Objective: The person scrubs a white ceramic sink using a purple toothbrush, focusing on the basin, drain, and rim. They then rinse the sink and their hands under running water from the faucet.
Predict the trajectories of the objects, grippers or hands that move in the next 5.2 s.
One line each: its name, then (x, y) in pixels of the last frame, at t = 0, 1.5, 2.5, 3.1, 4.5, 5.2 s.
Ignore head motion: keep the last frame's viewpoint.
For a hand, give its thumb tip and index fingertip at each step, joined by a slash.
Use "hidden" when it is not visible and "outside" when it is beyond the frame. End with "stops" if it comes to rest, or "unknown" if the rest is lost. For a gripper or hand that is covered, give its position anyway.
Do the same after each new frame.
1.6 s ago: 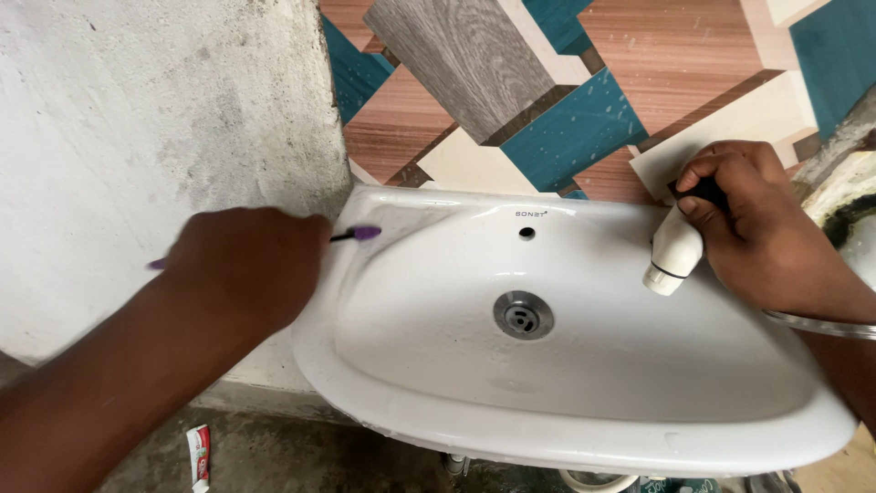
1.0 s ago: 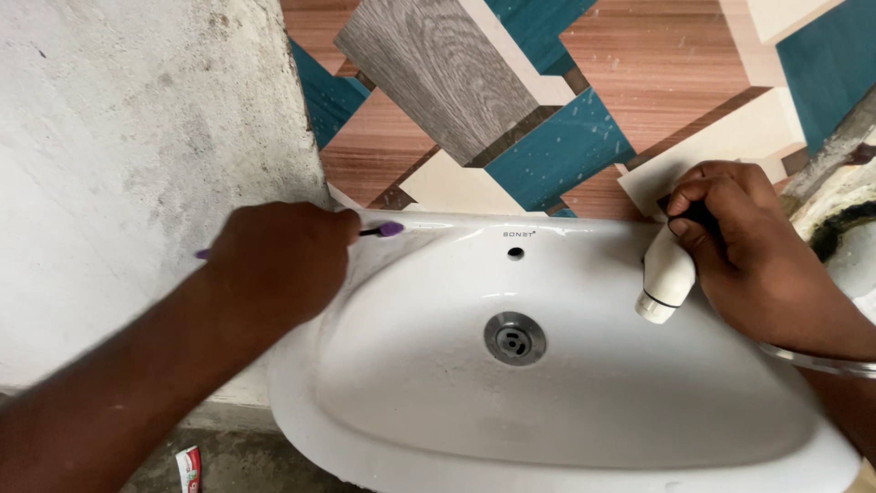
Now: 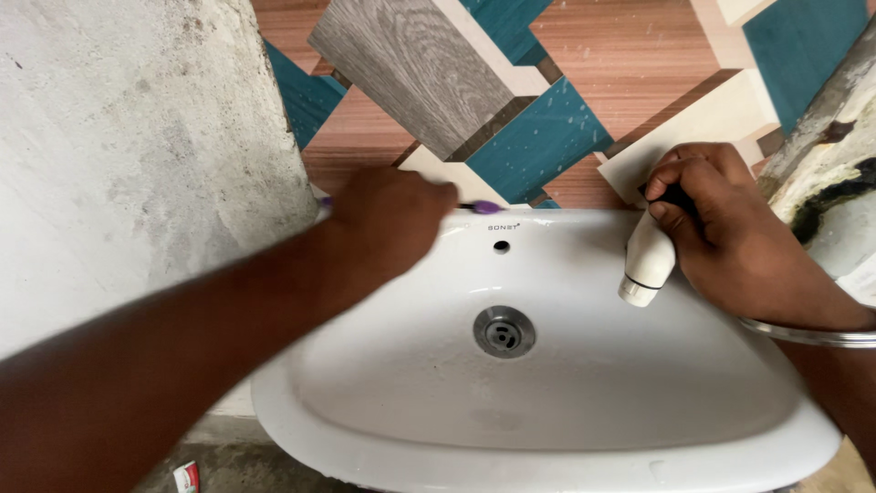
purple toothbrush: (469, 207) (439, 203) (384, 252) (381, 261) (310, 239) (321, 210)
left hand: (430, 214)/(435, 211) (398, 213)/(405, 218) (359, 260)/(343, 261) (383, 229)/(376, 229) (268, 252)/(266, 273) (277, 217)/(269, 230)

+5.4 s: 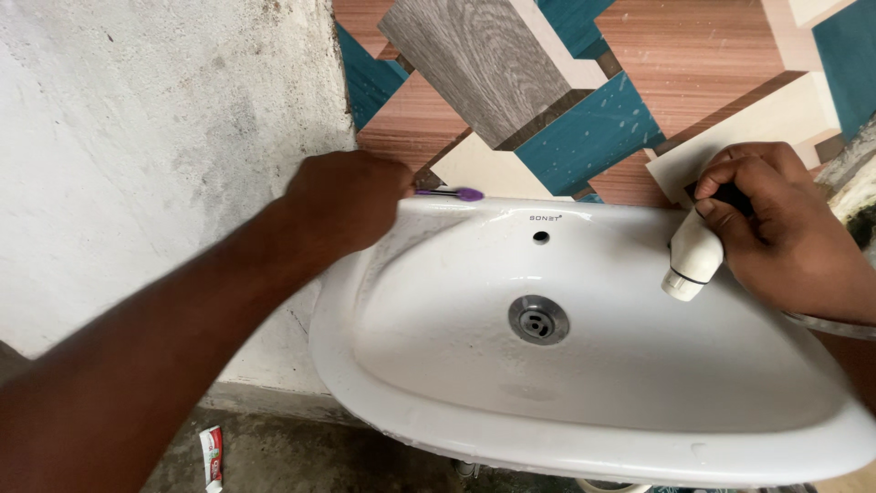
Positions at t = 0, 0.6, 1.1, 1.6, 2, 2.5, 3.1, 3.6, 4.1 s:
purple toothbrush: (438, 192) (425, 190) (406, 186) (361, 182) (410, 118) (347, 114) (346, 191) (354, 187) (403, 195)
left hand: (394, 194)/(384, 202) (379, 184)/(363, 196) (373, 183)/(348, 204) (328, 177)/(317, 181) (370, 136)/(355, 138) (303, 122)/(297, 126) (330, 193)/(321, 200) (326, 173)/(313, 194) (381, 186)/(358, 196)

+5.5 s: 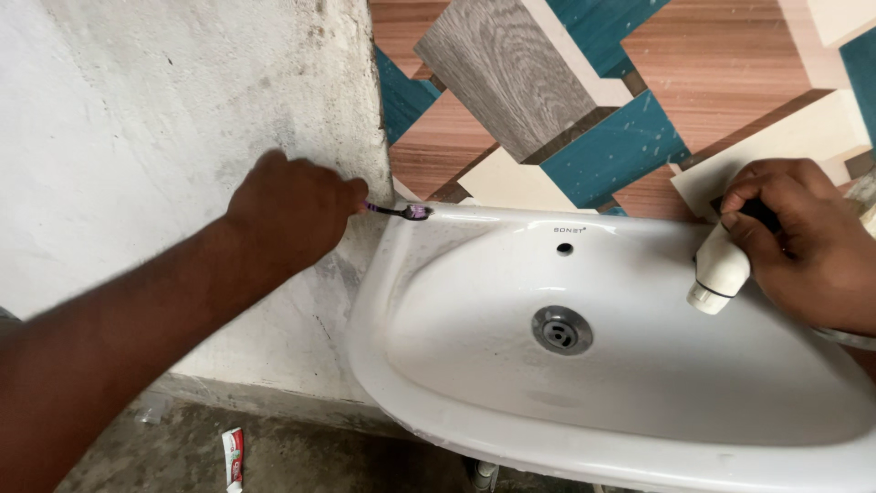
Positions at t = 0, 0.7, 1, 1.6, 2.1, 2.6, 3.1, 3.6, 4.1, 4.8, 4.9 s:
purple toothbrush: (387, 211) (344, 240) (351, 214) (469, 215) (413, 315) (377, 286) (374, 316) (397, 269) (519, 252) (495, 226) (475, 221)
left hand: (331, 219)/(334, 205) (299, 253)/(296, 237) (327, 242)/(317, 263) (478, 220)/(470, 235) (377, 235)/(386, 233) (375, 251)/(400, 248) (382, 248)/(407, 257) (380, 244)/(399, 243) (396, 255)/(383, 217) (393, 249)/(371, 206) (394, 248)/(375, 210)
right hand: (732, 220)/(733, 209) (732, 228)/(731, 214) (740, 222)/(737, 202) (470, 271)/(471, 202) (446, 351)/(434, 339) (386, 362)/(423, 366) (374, 339)/(369, 340) (437, 305)/(421, 304) (562, 255)/(544, 249) (566, 232)/(503, 223) (552, 229)/(494, 227)

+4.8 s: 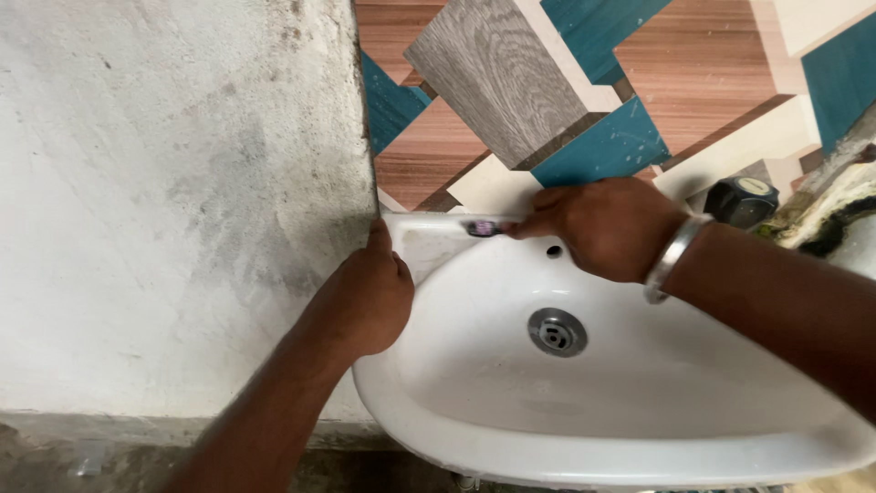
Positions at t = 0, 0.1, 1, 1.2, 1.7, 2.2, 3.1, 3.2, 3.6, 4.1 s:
purple toothbrush: (494, 229) (473, 224) (476, 226) (471, 219) (459, 225) (458, 224) (482, 221) (485, 220) (496, 219) (468, 222)
left hand: (394, 259)/(363, 214) (394, 257)/(366, 218) (394, 248)/(371, 211) (394, 248)/(369, 212) (398, 236)/(366, 202) (400, 225)/(374, 228) (399, 231)/(376, 229) (398, 234)/(372, 230) (398, 230)/(376, 231) (397, 221)/(383, 225)
right hand: (566, 232)/(502, 226) (552, 230)/(493, 229) (556, 229)/(496, 229) (530, 224)/(480, 223) (515, 232)/(490, 224) (483, 223)/(495, 233) (538, 225)/(510, 218) (534, 224)/(505, 222) (550, 222)/(478, 213) (537, 223)/(481, 222)

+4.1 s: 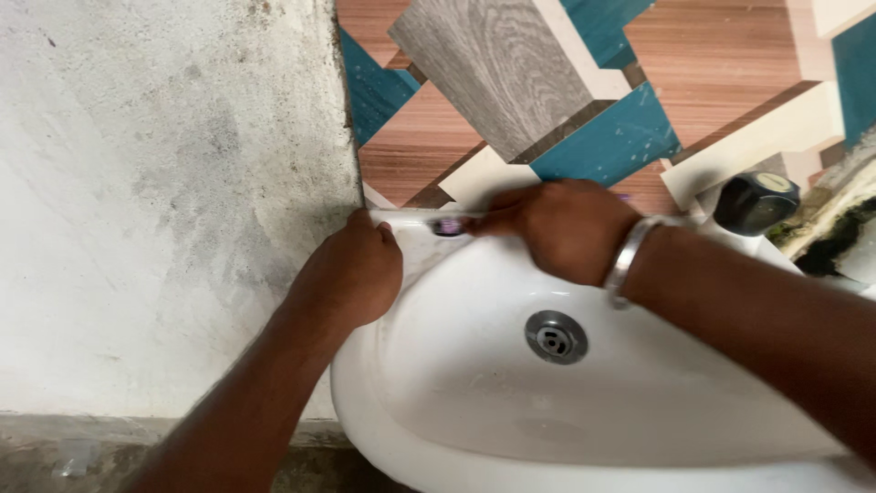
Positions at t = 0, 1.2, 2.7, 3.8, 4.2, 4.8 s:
purple toothbrush: (460, 226) (431, 227) (476, 217) (481, 230) (406, 354) (426, 314)
left hand: (382, 226)/(367, 229) (374, 229)/(374, 236) (375, 233)/(369, 240) (373, 230)/(370, 237) (361, 221)/(371, 229) (367, 222)/(361, 234)
right hand: (536, 228)/(474, 226) (501, 234)/(454, 230) (487, 266)/(499, 273) (501, 249)/(511, 257) (432, 364)/(469, 383) (468, 340)/(487, 357)

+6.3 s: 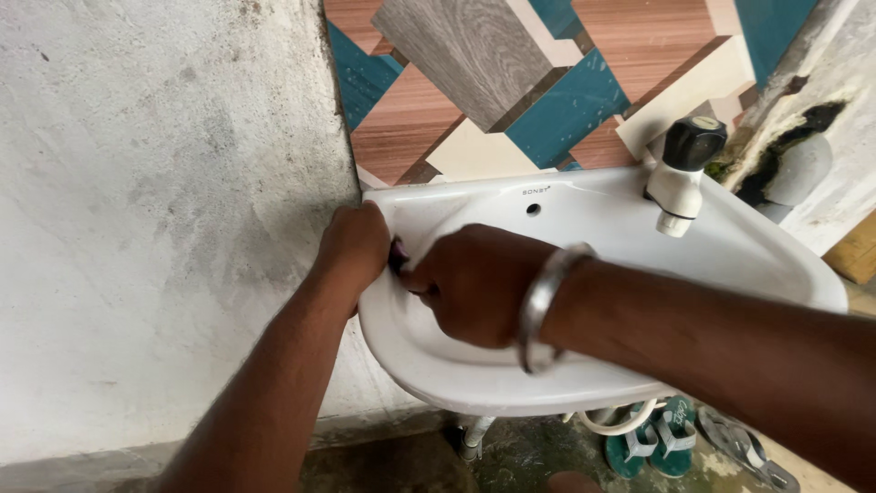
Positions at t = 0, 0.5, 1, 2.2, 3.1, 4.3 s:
purple toothbrush: (398, 262) (404, 283) (399, 255) (401, 284) (396, 252) (470, 244)
left hand: (363, 208)/(367, 223) (365, 206)/(375, 222) (369, 207)/(385, 221) (367, 203)/(382, 222) (362, 202)/(363, 216) (366, 204)/(363, 215)
right hand: (409, 304)/(384, 309) (442, 323)/(462, 348) (405, 297)/(409, 315) (424, 322)/(426, 339) (429, 308)/(410, 315) (523, 254)/(501, 269)

